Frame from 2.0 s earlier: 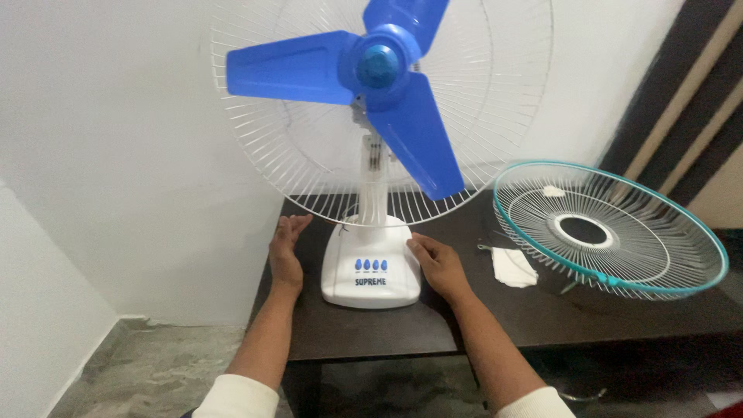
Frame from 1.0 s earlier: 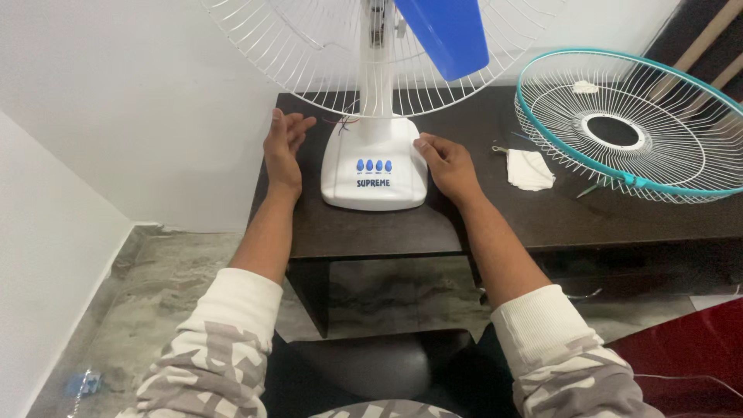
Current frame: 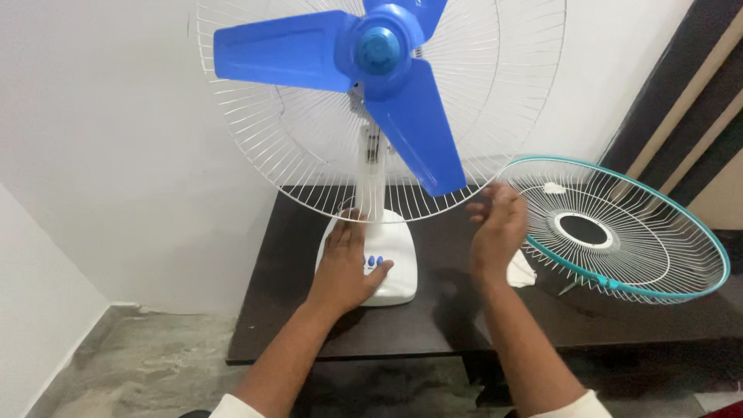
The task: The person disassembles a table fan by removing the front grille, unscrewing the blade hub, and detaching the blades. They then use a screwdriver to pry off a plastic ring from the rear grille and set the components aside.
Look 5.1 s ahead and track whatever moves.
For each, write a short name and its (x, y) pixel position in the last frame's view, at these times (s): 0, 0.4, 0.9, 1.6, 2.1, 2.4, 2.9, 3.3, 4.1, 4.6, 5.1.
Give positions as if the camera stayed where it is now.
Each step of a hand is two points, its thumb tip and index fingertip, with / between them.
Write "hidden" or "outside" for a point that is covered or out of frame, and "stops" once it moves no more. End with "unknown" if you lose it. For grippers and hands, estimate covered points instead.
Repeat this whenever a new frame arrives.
white table fan with blue blades: (374, 104) (377, 138) (408, 150) (390, 208) (387, 204) (386, 217) (373, 212) stops
left hand: (387, 260)/(357, 208) (404, 227)/(354, 190) (343, 212)/(336, 179) (314, 234)/(311, 211) (320, 231)/(312, 194) (320, 244)/(301, 197) (294, 238)/(286, 186) (382, 201)/(373, 176) (383, 216)/(378, 197) (389, 227)/(382, 196) (395, 236)/(389, 189)
right hand: (509, 190)/(492, 186) (518, 134)/(515, 119) (494, 221)/(503, 195) (433, 287)/(438, 283) (447, 298)/(445, 314) (450, 310)/(458, 326) (401, 214)/(411, 192) (399, 223)/(412, 195) (391, 216)/(407, 198) (388, 213)/(418, 207) (395, 209)/(416, 205)

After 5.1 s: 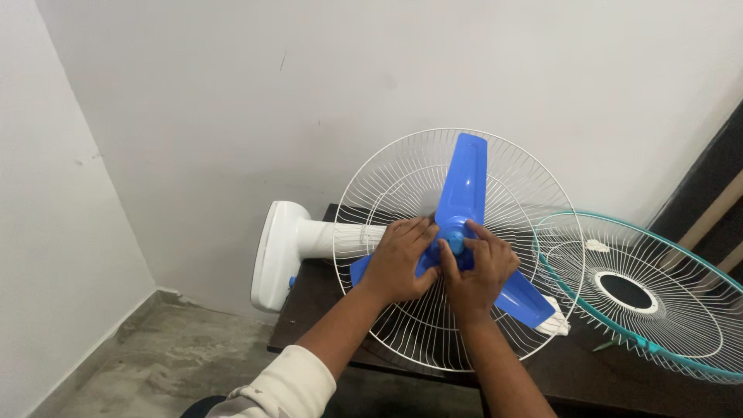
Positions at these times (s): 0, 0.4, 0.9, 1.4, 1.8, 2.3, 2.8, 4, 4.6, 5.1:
white table fan with blue blades: (418, 244) (415, 242) (411, 239) (420, 231) (439, 229) (445, 232) (462, 229) (460, 236) (465, 236) (466, 238)
left hand: (435, 271)/(435, 224) (435, 268)/(433, 221) (285, 263)/(242, 241) (272, 239)/(260, 246) (293, 226)/(268, 212) (294, 237)/(269, 221) (323, 220)/(300, 186) (470, 279)/(466, 242) (473, 305)/(465, 247) (473, 321)/(457, 261)
right hand: (440, 244)/(461, 243) (440, 243)/(463, 238) (434, 237)/(458, 237) (453, 236)/(480, 242) (467, 240)/(489, 249) (466, 240)/(489, 251) (484, 254)/(505, 257) (494, 284)/(492, 297) (500, 285)/(497, 295) (500, 287)/(502, 291)

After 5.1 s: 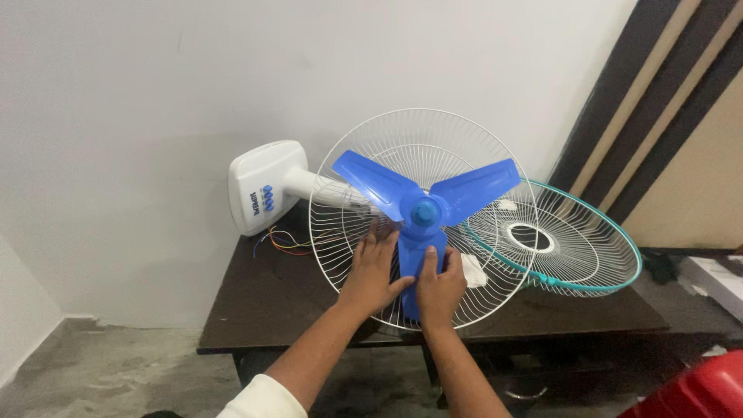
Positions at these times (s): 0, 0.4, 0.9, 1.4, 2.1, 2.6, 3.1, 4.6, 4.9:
white table fan with blue blades: (397, 207) (399, 203) (397, 201) (391, 194) (379, 202) stops
teal-rimmed front fan grille: (543, 238) (543, 238) (547, 249) (637, 218) (439, 212) (252, 366) (270, 386) outside outside
green-handled screwdriver: (522, 298) (522, 298) (522, 298) (522, 298) hidden hidden hidden (539, 296) (409, 387)
left hand: (413, 282)/(393, 230) (417, 273)/(395, 222) (415, 267)/(394, 220) (409, 261)/(385, 217) (497, 405)/(488, 389) (112, 346)/(137, 315) (209, 292)/(220, 298) (237, 352)/(244, 352) (229, 365)/(242, 364)
right hand: (432, 247)/(435, 251) (548, 269)/(564, 271) (588, 292)/(577, 301) (678, 295)/(714, 300) (595, 321)/(597, 307) unknown

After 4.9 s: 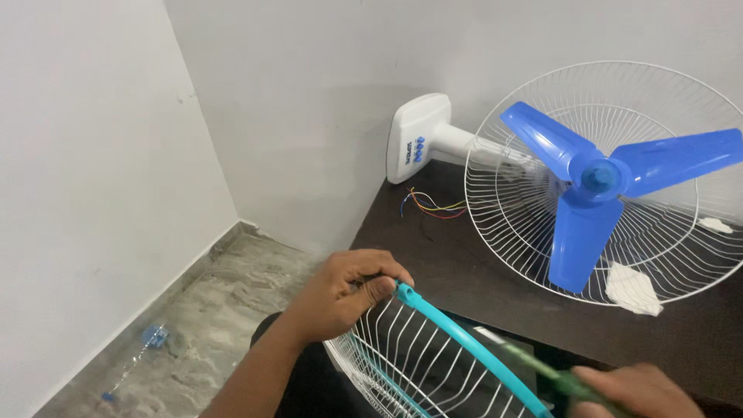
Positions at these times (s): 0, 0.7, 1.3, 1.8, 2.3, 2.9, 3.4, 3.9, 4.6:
teal-rimmed front fan grille: (418, 372) (405, 368) (412, 374) (411, 375) (413, 373) (404, 364) (410, 360) (416, 371) (427, 374)
green-handled screwdriver: (551, 374) (494, 338) (490, 337) (486, 335) (491, 337) (486, 339) (486, 333) (492, 338) (474, 334)
left hand: (398, 283)/(403, 288) (413, 302)/(419, 295) (413, 304)/(416, 297) (414, 307)/(418, 298) (415, 306)/(419, 297) (415, 308)/(419, 303) (417, 306)/(420, 300) (422, 308)/(426, 302) (419, 307)/(422, 297)
right hand: (587, 391)/(583, 367) (502, 341)/(505, 333) (501, 334)/(498, 340) (499, 335)/(497, 343) (502, 342)/(501, 351) (503, 337)/(505, 346) (490, 339)/(498, 337) (486, 347)/(498, 329) (486, 346)/(486, 331)

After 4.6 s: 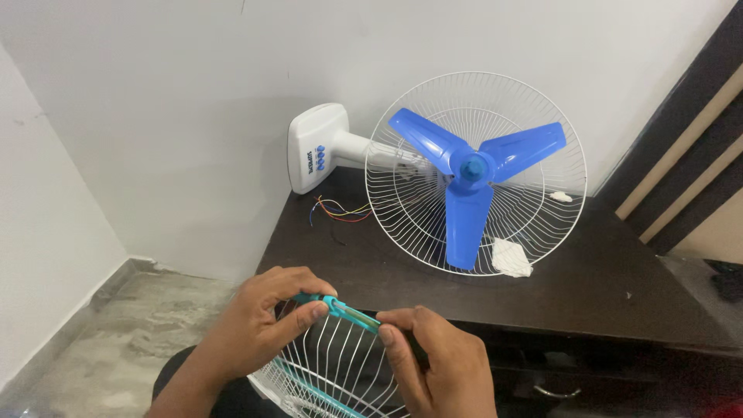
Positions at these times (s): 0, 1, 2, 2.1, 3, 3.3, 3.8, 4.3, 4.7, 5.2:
teal-rimmed front fan grille: (337, 372) (350, 375) (370, 383) (367, 386) (364, 385) (365, 386) (361, 382) stops
green-handled screwdriver: (374, 324) (416, 325) (439, 322) (435, 320) (436, 328) stops
left hand: (323, 309)/(326, 300) (346, 307)/(348, 304) (374, 312)/(375, 306) (373, 315)/(374, 308) (370, 313)/(373, 306) (370, 315)/(373, 310) stops
right hand: (386, 333)/(385, 319) (405, 331)/(410, 318) (429, 328)/(432, 317) (435, 317)/(434, 310) (421, 334)/(431, 322) (438, 313)/(434, 320) (441, 312)/(436, 323) (432, 320)/(435, 323) (438, 315)/(443, 328) (435, 325)/(435, 326)

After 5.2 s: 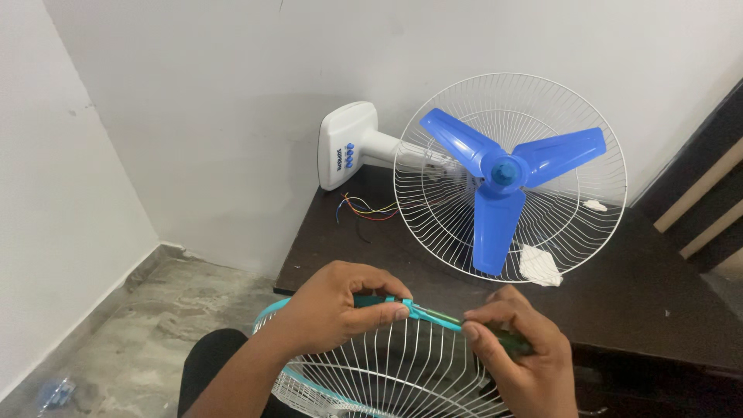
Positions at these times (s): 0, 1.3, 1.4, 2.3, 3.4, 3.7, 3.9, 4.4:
green-handled screwdriver: (467, 326) (469, 330) (470, 332) (466, 337) (460, 339) (457, 338) stops
left hand: (403, 314)/(406, 308) (403, 318)/(406, 309) (402, 319)/(406, 309) (396, 323)/(402, 311) (383, 325)/(390, 315) (384, 325)/(391, 314) (383, 327)/(397, 307) (374, 324)/(388, 310)
right hand: (470, 325)/(470, 326) (466, 332)/(464, 329) (462, 340)/(463, 329) (454, 343)/(452, 328) (441, 346)/(440, 327) (447, 336)/(444, 332) (452, 337)/(450, 333) (440, 345)/(441, 330)

